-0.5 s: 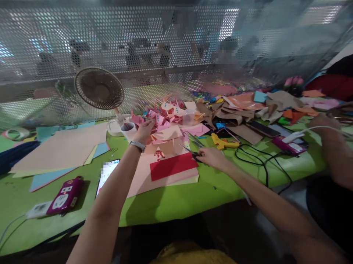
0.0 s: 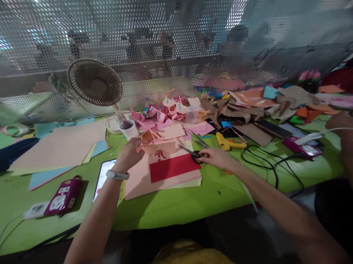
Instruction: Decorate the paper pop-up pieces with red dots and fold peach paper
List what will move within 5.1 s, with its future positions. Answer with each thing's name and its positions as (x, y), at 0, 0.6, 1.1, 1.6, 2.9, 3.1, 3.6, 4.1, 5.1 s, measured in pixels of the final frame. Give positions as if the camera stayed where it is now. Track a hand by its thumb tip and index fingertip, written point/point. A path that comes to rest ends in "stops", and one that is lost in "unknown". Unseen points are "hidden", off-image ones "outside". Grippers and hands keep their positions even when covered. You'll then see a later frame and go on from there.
folded peach paper strip: (161, 147) (160, 137) (159, 140) (156, 153) (163, 153) stops
yellow hot glue gun: (226, 143) (225, 144) (239, 131) (180, 150) (172, 168) stops
left hand: (142, 148)/(147, 141) (144, 148)/(144, 144) (147, 152)/(146, 145) (153, 163)/(151, 149) (157, 169)/(157, 154) stops
right hand: (201, 157)/(200, 157) (236, 149)/(231, 140) (224, 139)/(223, 136) (174, 161)/(173, 159) (176, 173)/(170, 167) (176, 173)/(170, 167) stops

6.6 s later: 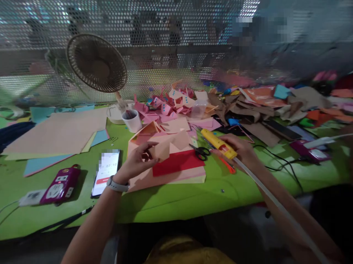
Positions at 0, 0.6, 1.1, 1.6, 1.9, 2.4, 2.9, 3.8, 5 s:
folded peach paper strip: (169, 147) (165, 135) (160, 132) stops
yellow hot glue gun: (218, 144) (235, 142) hidden hidden hidden hidden (220, 143) stops
metal tweezers: (204, 136) (204, 136) (204, 136) (203, 132) (206, 133) (202, 130) (197, 130) (186, 136) (179, 138)
left hand: (159, 159)/(158, 144) (151, 151)/(149, 137) (148, 148)/(145, 135) (147, 148)/(145, 136) (148, 150)/(146, 137) (148, 149)/(146, 137) (147, 149)/(147, 135) (149, 149)/(148, 137) (150, 149)/(149, 137)
right hand: (215, 150)/(215, 142) (232, 149)/(232, 139) (217, 141)/(216, 141) (210, 134)/(210, 136) (206, 135)/(210, 135) (207, 133)/(209, 133) (194, 127)/(198, 129) (174, 136)/(175, 138) (171, 139)/(171, 140)

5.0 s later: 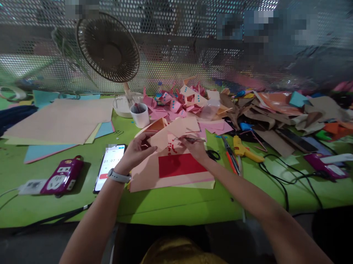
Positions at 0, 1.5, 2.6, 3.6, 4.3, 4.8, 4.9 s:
folded peach paper strip: (170, 133) (169, 130) (170, 130) (174, 137) (169, 153) stops
metal tweezers: (189, 139) (191, 129) hidden (212, 122) (190, 142) stops
small red paper dot: hidden hidden hidden (189, 122) (163, 152) stops
left hand: (159, 148)/(158, 134) (156, 145)/(154, 133) (156, 146)/(155, 134) (162, 150)/(162, 137) (167, 158)/(168, 146) stops
right hand: (180, 139)/(180, 139) (181, 127)/(182, 129) unknown

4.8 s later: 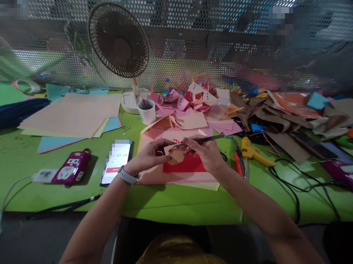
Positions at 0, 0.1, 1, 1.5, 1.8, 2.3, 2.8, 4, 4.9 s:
folded peach paper strip: (176, 152) (177, 152) (178, 154) (178, 157) (182, 157) (187, 142) (175, 131) (173, 128) (177, 130)
yellow hot glue gun: (252, 151) (252, 151) (252, 151) (252, 151) (252, 151) (252, 151) (252, 151) (258, 144) (194, 144)
metal tweezers: (200, 140) (200, 140) (206, 139) (195, 150) (196, 150) (210, 139) (219, 130) (196, 150) hidden
small red paper dot: (170, 150) (170, 150) hidden hidden hidden (180, 134) (155, 123) (153, 124) (165, 127)
left hand: (173, 158)/(176, 146) (173, 159)/(176, 146) (172, 154)/(176, 149) (175, 153)/(178, 148) (177, 153)/(179, 147) (159, 130)/(169, 147) (155, 129)/(153, 130) (154, 131)/(151, 131) (164, 137)/(163, 135)
right hand: (184, 139)/(184, 142) (184, 140)/(183, 143) (193, 134)/(187, 134) (181, 150)/(178, 145) (181, 152)/(178, 146) (193, 137)/(192, 132) (207, 126)/(199, 118) (264, 151)/(264, 142) (187, 154)/(184, 148)

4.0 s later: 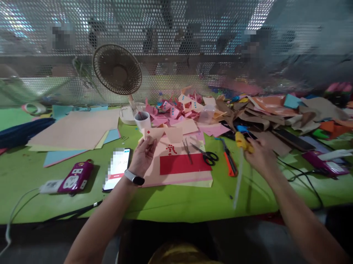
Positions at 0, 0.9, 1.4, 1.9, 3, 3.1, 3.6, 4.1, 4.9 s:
folded peach paper strip: (166, 133) (168, 135) (169, 135) (170, 135) (171, 135) (171, 135) (171, 135) (171, 136) (174, 138)
yellow hot glue gun: (243, 142) (183, 145) stops
small red paper dot: (148, 132) (159, 133) (160, 134) stops
left hand: (150, 138)/(147, 138) (158, 142)/(158, 140) stops
right hand: (248, 148)/(247, 140) (178, 154)/(176, 150) (179, 154)/(177, 150) (179, 153)/(178, 151) (179, 153)/(179, 150) (179, 153)/(179, 150) (180, 153)/(181, 153) stops

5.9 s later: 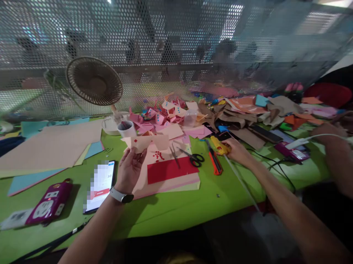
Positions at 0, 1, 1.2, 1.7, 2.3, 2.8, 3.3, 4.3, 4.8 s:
folded peach paper strip: (151, 142) (147, 140) (146, 140) (146, 140) (145, 139) (144, 139) (147, 139) stops
metal tweezers: (175, 155) (170, 153) (176, 149) (172, 141) (176, 140) (172, 150) (171, 152) (170, 154) (169, 156)
small red paper dot: (135, 141) (129, 140) (128, 139) (129, 139) (128, 140) (127, 140) (130, 140) stops
left hand: (136, 148)/(133, 150) (130, 146)/(127, 149) (130, 147)/(127, 149) (129, 147)/(126, 149) (129, 147)/(126, 148) (128, 146)/(126, 149) (130, 147)/(128, 149) stops
right hand: (221, 153)/(221, 146) (177, 158)/(181, 160) (181, 147)/(180, 144) (172, 140)/(172, 140) (173, 139)/(175, 142) (168, 147)/(169, 149) (167, 150)/(168, 151) (166, 153)/(169, 150) (163, 154)/(167, 153)

